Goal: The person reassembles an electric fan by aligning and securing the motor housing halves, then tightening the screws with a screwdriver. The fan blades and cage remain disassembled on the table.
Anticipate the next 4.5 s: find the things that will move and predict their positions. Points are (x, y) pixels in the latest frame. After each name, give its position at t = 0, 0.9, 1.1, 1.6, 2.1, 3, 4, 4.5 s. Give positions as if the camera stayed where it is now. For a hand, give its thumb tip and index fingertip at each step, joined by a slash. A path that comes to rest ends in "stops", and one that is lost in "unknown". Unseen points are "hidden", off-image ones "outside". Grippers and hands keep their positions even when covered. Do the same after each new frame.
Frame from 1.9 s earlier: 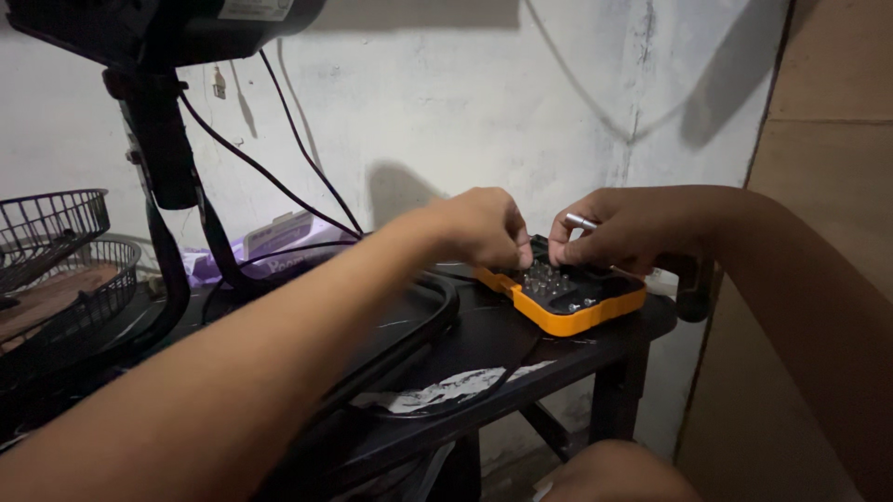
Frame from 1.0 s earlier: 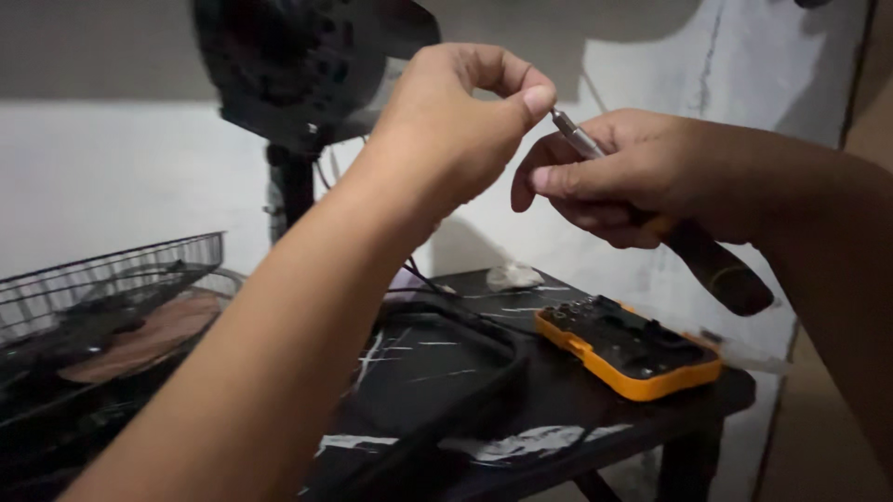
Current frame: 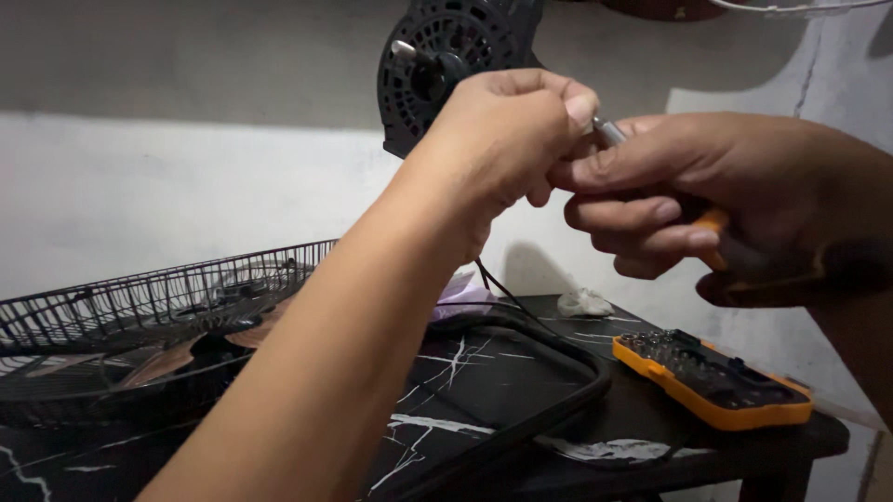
black electric fan motor housing on stand: (433, 77) (433, 77) (433, 77) (433, 77) (448, 96) (452, 79) stops
orange and black screwdriver: (712, 229) (628, 114) (643, 76) (619, 56) (621, 61) (634, 46) (630, 37) (589, 24)
small metal screw: (594, 120) (544, 45) (533, 29) (514, 50) (519, 57) (523, 46) stops
left hand: (580, 107)/(590, 124) outside/(530, 26) (524, 31)/(519, 62) (403, 131)/(373, 117) (469, 21)/(481, 27) (481, 14)/(491, 13) stops
right hand: (575, 165)/(607, 214) (644, 142)/(631, 34) (636, 112)/(627, 71) (626, 63)/(602, 49) (629, 65)/(607, 52) (638, 46)/(626, 32) (635, 38)/(628, 26) (619, 24)/(603, 15)

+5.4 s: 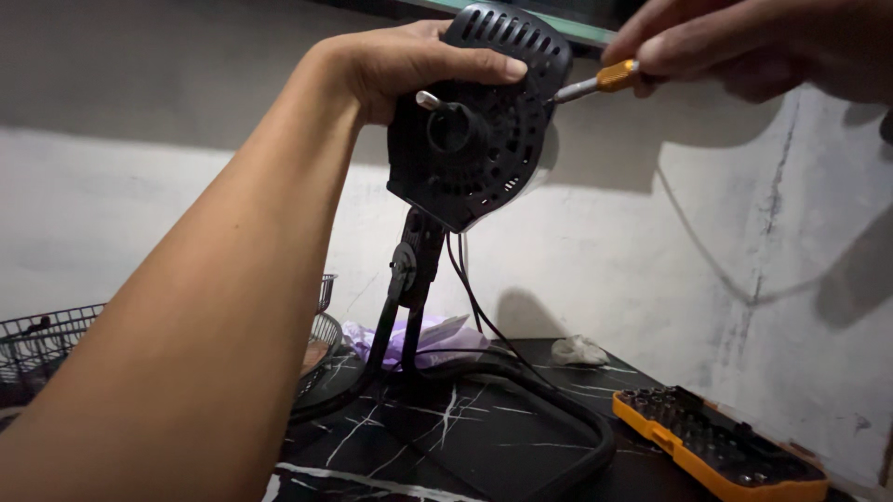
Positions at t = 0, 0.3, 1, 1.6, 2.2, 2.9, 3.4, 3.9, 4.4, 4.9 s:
black electric fan motor housing on stand: (472, 132) (471, 137) (490, 127) (482, 146) (489, 140) (495, 137) (509, 147) (510, 170) (513, 138) (502, 142)
orange and black screwdriver: (628, 74) (637, 84) (656, 124) (670, 220) (562, 209) outside outside (388, 70) (471, 72) (605, 75)
left hand: (513, 77)/(515, 74) (513, 84)/(515, 76) (529, 63)/(538, 66) (438, 173)/(417, 156) (449, 171)/(431, 156) (478, 84)/(482, 64) (410, 57)/(440, 97) (484, 78)/(508, 92) (458, 87)/(483, 126) (406, 156)/(401, 150)
right hand: (656, 75)/(628, 62) (657, 72)/(627, 69) (685, 109)/(656, 105) (693, 176)/(672, 162) (552, 166)/(545, 137) (691, 20)/(684, 15) outside (407, 74)/(395, 71) unknown

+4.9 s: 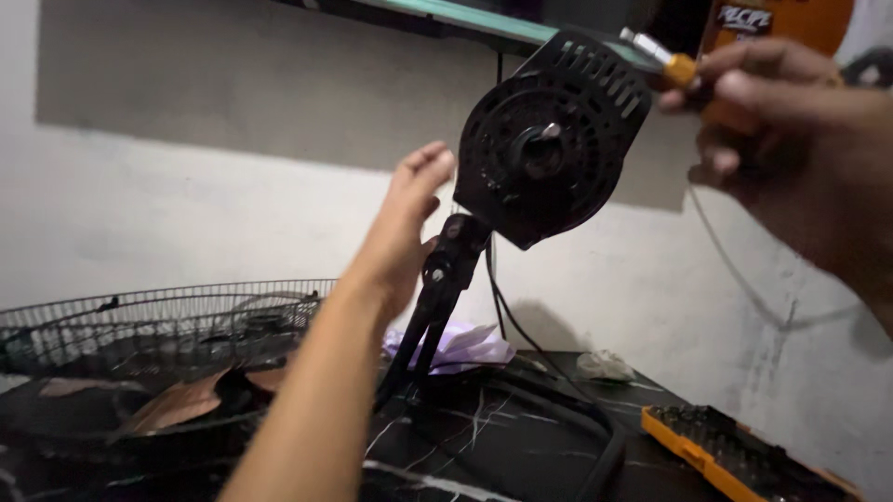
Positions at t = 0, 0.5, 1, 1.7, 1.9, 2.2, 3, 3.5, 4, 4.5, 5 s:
black electric fan motor housing on stand: (544, 151) (557, 152) (551, 157) (543, 145) (544, 142) (546, 144) (553, 148) (562, 134) (542, 157) (548, 152) (554, 141)
orange and black screwdriver: (712, 98) (660, 343) hidden hidden hidden hidden (604, 394) stops
left hand: (450, 159)/(439, 152) (502, 209)/(458, 176) (521, 217)/(435, 150) (536, 204)/(458, 151) (540, 204)/(458, 152) (538, 201)/(453, 157) (547, 241)/(379, 128) (572, 209)/(463, 98) (465, 200)/(455, 175) (475, 201)/(457, 184) (473, 187)/(465, 182)
right hand: (726, 93)/(708, 78) (640, 350)/(633, 338) (574, 322)/(553, 303) (580, 136)/(546, 121) (583, 139)/(547, 126) (584, 137)/(551, 124) (637, 147)/(596, 156) (567, 96)/(513, 96) (557, 131)/(514, 138) (530, 143)/(515, 142) (525, 148)/(506, 150)

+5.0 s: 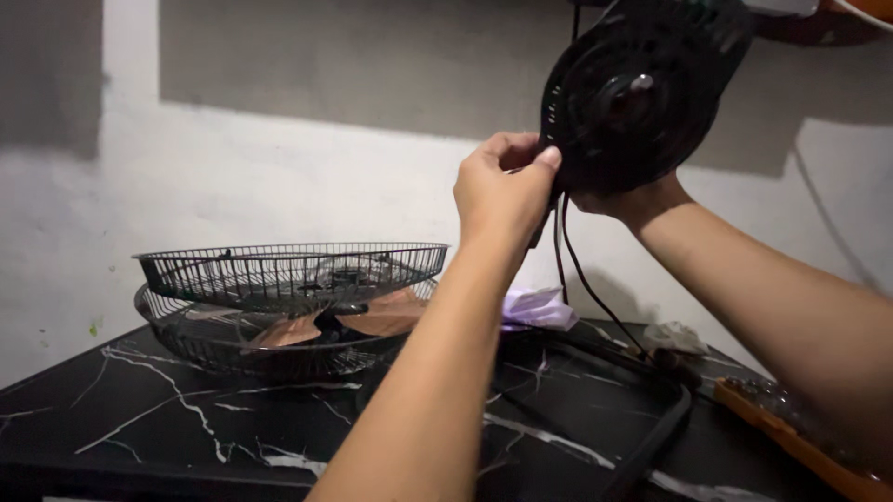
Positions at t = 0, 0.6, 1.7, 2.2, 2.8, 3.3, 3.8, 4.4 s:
black electric fan motor housing on stand: (635, 98) (636, 113) (629, 106) (630, 112) (627, 124) (628, 122) (629, 127) (613, 124)
black power cord: (593, 296) (593, 296) (593, 296) (593, 296) (593, 296) (597, 256) (707, 253) (857, 256)
left hand: (547, 147)/(539, 144) (530, 82)/(522, 98) (589, 59)/(534, 80) (600, 86)/(531, 94) (556, 151)/(520, 170) (570, 179)/(542, 188) (584, 199)/(532, 186) (578, 347)/(568, 333)
right hand: (600, 111)/(580, 114) (744, 124)/(668, 137) (693, 69)/(638, 116) (695, 81)/(643, 121) (668, 165)/(611, 194) (612, 293)/(591, 287) (657, 172)/(643, 184) (739, 153)/(706, 155)

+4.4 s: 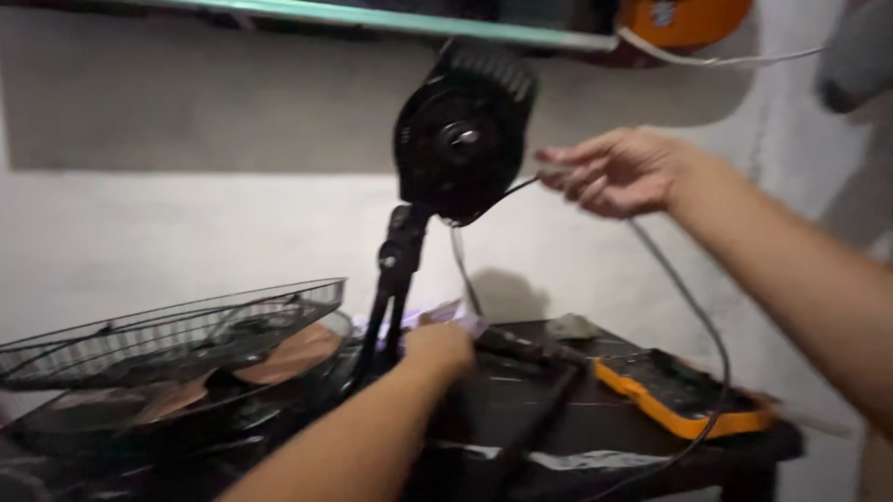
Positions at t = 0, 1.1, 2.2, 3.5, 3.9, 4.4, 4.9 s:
black electric fan motor housing on stand: (463, 139) (465, 138) (453, 136) (431, 132) (425, 129) (424, 130) (445, 135)
black power cord: (642, 234) (519, 274) (421, 317) stops
left hand: (466, 347)/(459, 336) (470, 321)/(470, 279) (423, 224)/(370, 194) (419, 226)/(392, 190) (421, 228)/(394, 188) (427, 231)/(397, 188) (428, 236)/(386, 206)
right hand: (555, 158)/(535, 161) (517, 273)/(510, 276) (481, 79)/(482, 112) (417, 83)/(412, 120) (416, 85)/(410, 121) (407, 79)/(399, 114) (459, 91)/(428, 116)

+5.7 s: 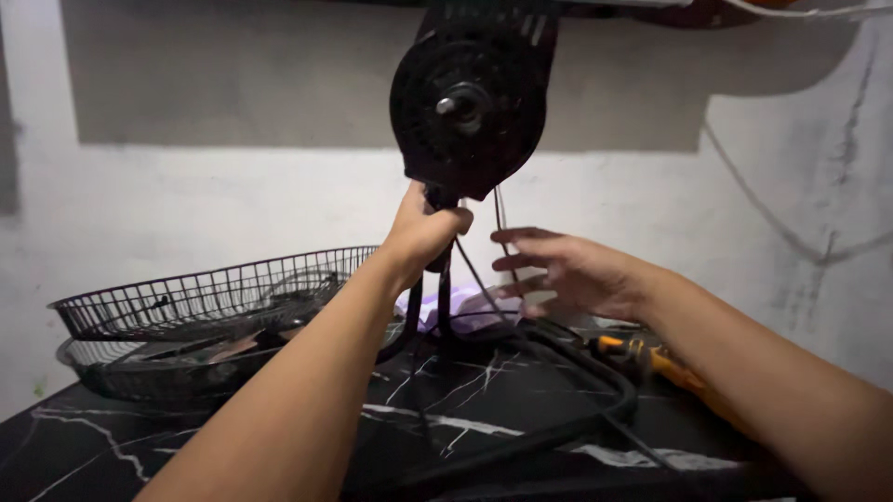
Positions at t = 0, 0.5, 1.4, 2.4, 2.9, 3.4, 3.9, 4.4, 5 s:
black electric fan motor housing on stand: (470, 106) (477, 105) (477, 105) (488, 82) (491, 81) (504, 95) stops
black power cord: (481, 286) (502, 294) (510, 305) (534, 329) stops
left hand: (466, 218)/(456, 179) (370, 258)/(360, 212) (284, 297)/(264, 271) (540, 149)/(398, 42) (540, 134)/(400, 47) (548, 132)/(415, 74) (542, 142)/(413, 69) stops
right hand: (513, 242)/(492, 241) (510, 308)/(507, 300) (530, 307)/(519, 307) (534, 62)/(544, 45) (534, 56)/(537, 49) (553, 45)/(552, 50) (545, 64)/(543, 73) (539, 76)/(539, 73) (548, 67)/(546, 78)

